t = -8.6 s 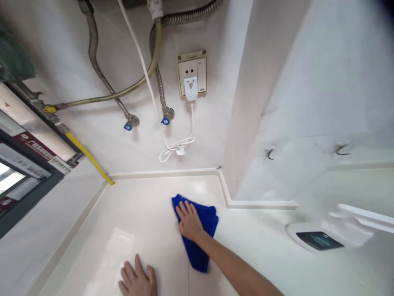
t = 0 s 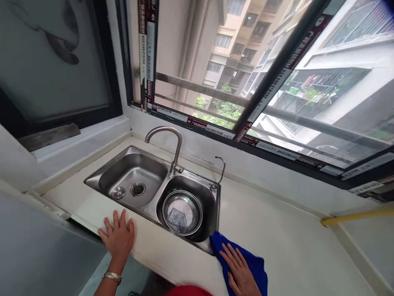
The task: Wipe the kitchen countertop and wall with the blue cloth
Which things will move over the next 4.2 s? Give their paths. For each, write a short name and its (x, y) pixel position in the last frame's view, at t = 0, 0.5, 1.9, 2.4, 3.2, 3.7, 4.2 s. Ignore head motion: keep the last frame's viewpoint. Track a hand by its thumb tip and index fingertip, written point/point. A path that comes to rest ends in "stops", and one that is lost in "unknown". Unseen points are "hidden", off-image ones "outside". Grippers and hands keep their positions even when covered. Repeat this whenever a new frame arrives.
blue cloth: (240, 265) (177, 246) (225, 217) (227, 197) (250, 263) (219, 263) (176, 246)
right hand: (229, 272)/(219, 252) (174, 251)/(163, 231) (223, 204)/(220, 196) (223, 188)/(222, 180) (245, 275)/(236, 255) (218, 288)/(198, 267) (166, 255)/(161, 231)

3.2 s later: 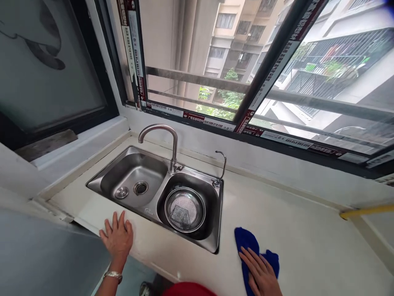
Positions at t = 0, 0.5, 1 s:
blue cloth: (255, 261) (221, 262) (177, 245)
right hand: (250, 274)/(240, 254) (220, 287)/(199, 266) (166, 254)/(160, 231)

